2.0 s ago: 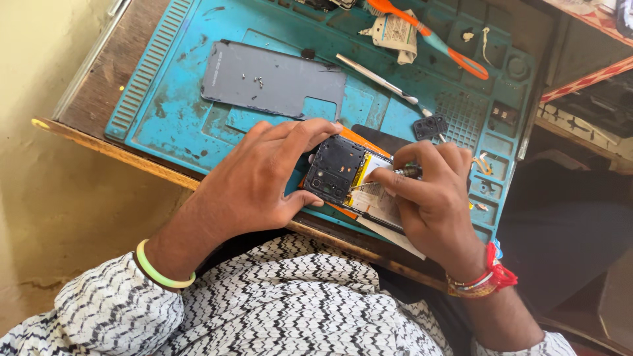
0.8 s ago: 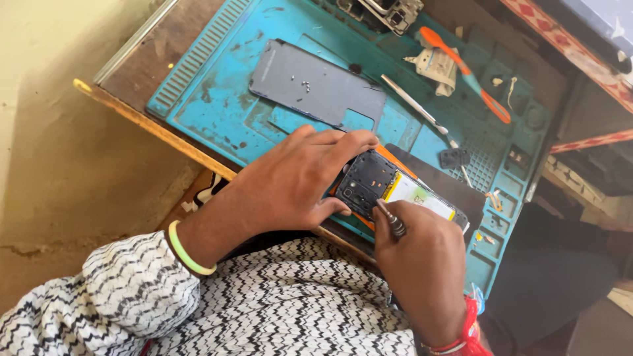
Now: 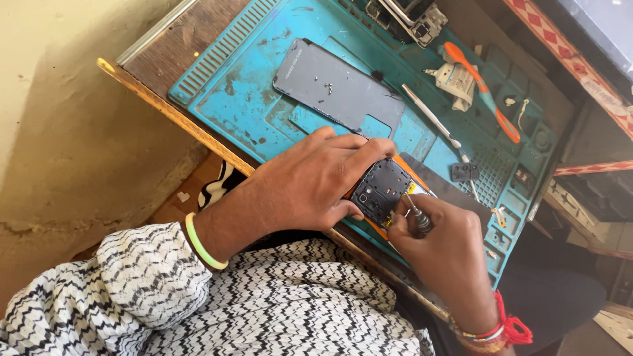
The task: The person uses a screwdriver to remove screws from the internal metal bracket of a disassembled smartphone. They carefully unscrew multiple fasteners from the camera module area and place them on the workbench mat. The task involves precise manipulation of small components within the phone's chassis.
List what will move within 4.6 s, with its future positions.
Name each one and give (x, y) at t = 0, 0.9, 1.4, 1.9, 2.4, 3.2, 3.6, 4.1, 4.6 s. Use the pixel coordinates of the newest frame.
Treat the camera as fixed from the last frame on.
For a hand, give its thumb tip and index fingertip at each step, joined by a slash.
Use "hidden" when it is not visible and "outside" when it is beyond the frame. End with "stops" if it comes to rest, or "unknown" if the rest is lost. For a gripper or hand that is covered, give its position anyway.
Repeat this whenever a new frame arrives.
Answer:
silver precision screwdriver: (418, 217) (546, 222) (410, 239) (449, 204) (409, 173) (494, 244) (511, 215) (482, 165) (366, 108)
opened smartphone with exposed battery: (404, 202) (415, 212) (408, 204) (411, 213) (399, 211) (420, 215) (428, 213) (412, 214) (412, 214)
left hand: (354, 216)/(389, 143) (358, 221)/(396, 146) (354, 219)/(390, 147) (357, 221)/(395, 148) (354, 218)/(392, 142) (360, 219)/(387, 179) (369, 216)/(416, 158) (339, 146)/(330, 110) (291, 153)/(271, 115)
right hand: (398, 222)/(401, 213) (516, 204)/(521, 195) (404, 238)/(385, 209) (408, 206)/(421, 220) (384, 200)/(411, 195) (479, 243)/(488, 235) (504, 204)/(481, 197) (466, 157)/(446, 150) (346, 106)/(344, 99)

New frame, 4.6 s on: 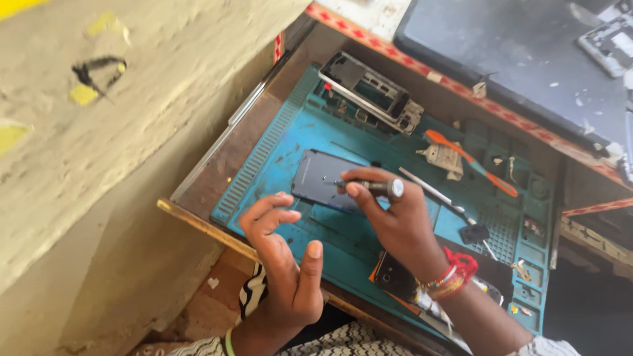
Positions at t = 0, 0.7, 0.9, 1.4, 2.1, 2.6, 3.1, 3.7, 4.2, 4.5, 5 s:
silver precision screwdriver: (370, 186) (374, 166) (452, 195) (495, 267) (480, 261) (484, 276) (458, 254) (456, 254) (457, 247) (460, 248) (466, 259)
opened smartphone with exposed battery: (420, 289) (420, 289) (420, 289) (431, 275) (425, 272) (433, 274) (422, 272) stops
left hand: (314, 245)/(294, 215) (327, 237)/(303, 203) (347, 231)/(327, 203) (393, 292)/(404, 247) (392, 290)/(405, 243) (391, 264)/(405, 243) (359, 245)/(371, 245) (364, 248)/(379, 237) (393, 271)/(398, 261) (388, 267)/(396, 254) (395, 265)/(392, 257)
right hand: (353, 188)/(350, 180) (355, 165)/(351, 158) (436, 190)/(417, 182) (484, 257)/(470, 257) (466, 251)/(457, 251) (472, 267)/(458, 265) (446, 246)/(434, 246) (447, 246)/(434, 243) (465, 241)/(440, 242) (469, 241)/(447, 242) (468, 254)/(451, 248)

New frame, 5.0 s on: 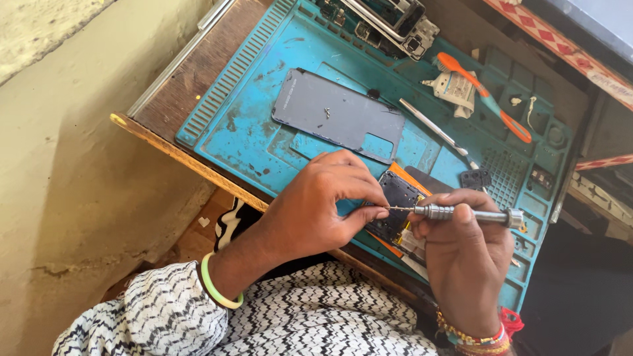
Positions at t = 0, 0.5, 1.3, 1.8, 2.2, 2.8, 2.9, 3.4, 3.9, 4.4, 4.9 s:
silver precision screwdriver: (463, 214) (466, 216) (452, 187) (442, 180) (412, 172) (398, 179) (400, 178) (400, 176) (396, 179) (409, 181) (422, 183)
left hand: (382, 216)/(380, 207) (384, 219)/(380, 207) (377, 223)/(387, 152) (370, 241)/(391, 155) (367, 242)/(390, 156) (365, 242)/(386, 158) (365, 243)/(385, 156) (365, 242)/(381, 158) (363, 242)/(383, 160) stops
right hand: (465, 209)/(447, 202) (465, 210)/(447, 203) (428, 180)/(429, 178) (406, 180)/(414, 172) (417, 169)/(428, 148) (398, 193)/(417, 172) (405, 183)/(428, 173) (404, 181)/(430, 173) (399, 178)/(430, 168) (395, 181)/(427, 175) (391, 187)/(400, 164)

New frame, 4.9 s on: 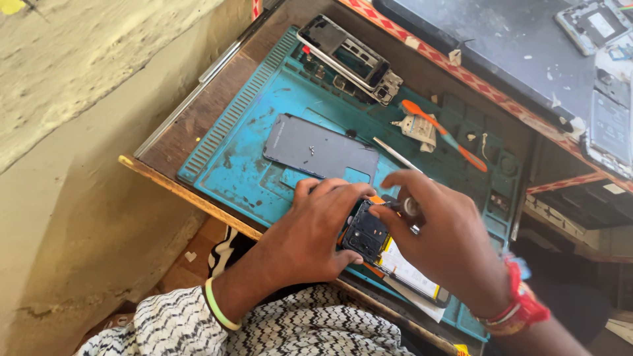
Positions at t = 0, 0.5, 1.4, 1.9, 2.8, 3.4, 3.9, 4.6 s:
silver precision screwdriver: (405, 207) (357, 143) (471, 254) (473, 251) (449, 243) (479, 252) (455, 266) (443, 264)
opened smartphone with exposed battery: (392, 251) (390, 246) (409, 251) (407, 246) (407, 246) (396, 242) (403, 246) (405, 251)
left hand: (358, 263)/(372, 190) (349, 247)/(328, 250) (399, 256)/(405, 231) (402, 244)/(400, 236) (357, 228)/(359, 219) (355, 228)/(360, 223) (356, 222)/(372, 197) (359, 211)/(364, 210)
right hand: (379, 211)/(385, 191) (340, 143)/(333, 141) (467, 248)/(442, 241) (472, 246)/(445, 236) (433, 236)/(425, 226) (476, 245)/(459, 234) (428, 269)/(441, 245) (406, 288)/(440, 248)

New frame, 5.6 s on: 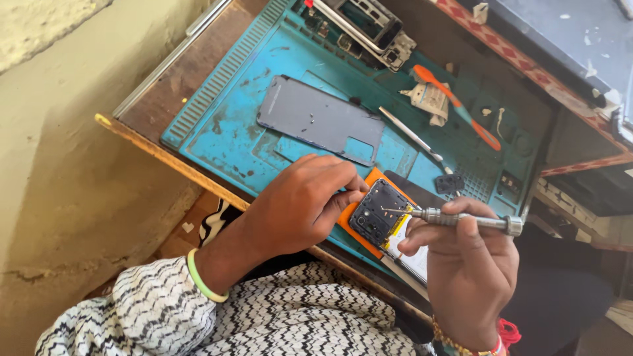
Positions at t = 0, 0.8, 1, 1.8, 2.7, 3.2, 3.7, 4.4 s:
silver precision screwdriver: (463, 220) (439, 222) (429, 220) (427, 222) (378, 193) (377, 191) (385, 193) hidden
left hand: (355, 196)/(350, 192) (354, 202)/(341, 200) (354, 203)/(339, 200) (353, 203)/(341, 200) (342, 234)/(350, 220) (348, 237)/(348, 219) (347, 230)/(341, 222) (352, 226)/(334, 222)
right hand: (477, 222)/(447, 205) (422, 213)/(412, 205) (413, 217)/(407, 202) (409, 218)/(402, 205) (397, 202)/(393, 187) (392, 197)/(395, 185) (394, 197)/(401, 183) (374, 202)/(383, 181)

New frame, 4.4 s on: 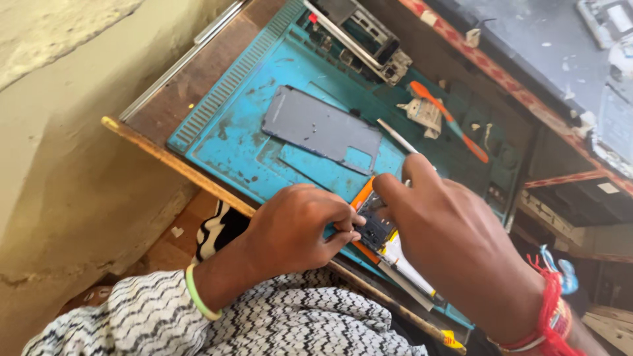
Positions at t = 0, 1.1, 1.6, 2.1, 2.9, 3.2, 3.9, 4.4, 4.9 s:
silver precision screwdriver: hidden (417, 233) (413, 232) (411, 232) (437, 218) (432, 217) (417, 224) (401, 212) (399, 216)
left hand: (354, 235)/(338, 231) (357, 233)/(339, 229) (357, 233)/(339, 229) (357, 235)/(342, 229) (353, 249)/(370, 181) (351, 252)/(369, 171) (354, 254)/(377, 173) (356, 252)/(379, 181) (357, 256)/(379, 182)
right hand: (379, 213)/(387, 192) (406, 240)/(422, 226) (401, 238)/(419, 223) (398, 238)/(416, 224) (425, 222)/(437, 210) (422, 224)/(434, 210) (406, 231)/(416, 216) (406, 219)/(429, 213) (403, 218)/(417, 216)

